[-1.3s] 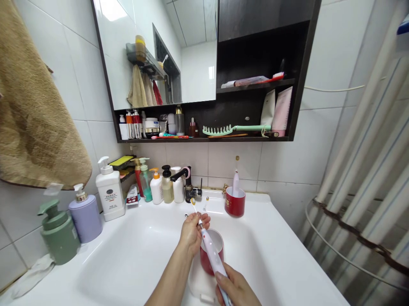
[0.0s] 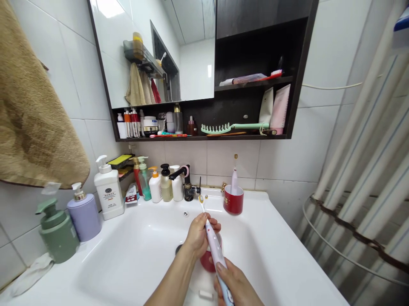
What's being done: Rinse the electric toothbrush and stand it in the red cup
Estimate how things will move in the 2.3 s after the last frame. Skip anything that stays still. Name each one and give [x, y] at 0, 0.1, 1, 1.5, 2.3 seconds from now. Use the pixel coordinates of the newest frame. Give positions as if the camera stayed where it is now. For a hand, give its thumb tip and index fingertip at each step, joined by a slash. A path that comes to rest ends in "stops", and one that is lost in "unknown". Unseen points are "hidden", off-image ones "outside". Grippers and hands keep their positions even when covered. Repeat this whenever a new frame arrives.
pale pink electric toothbrush: [215, 249] [214, 248] [206, 212] [219, 222] [258, 183]
red cup with gold ornament: [208, 259] [208, 259] [221, 273] [228, 280] [270, 208]
right hand: [217, 259]/[210, 264] [218, 258]/[211, 267] [205, 217]/[204, 218] [219, 228]/[216, 228] [256, 189]/[256, 188]

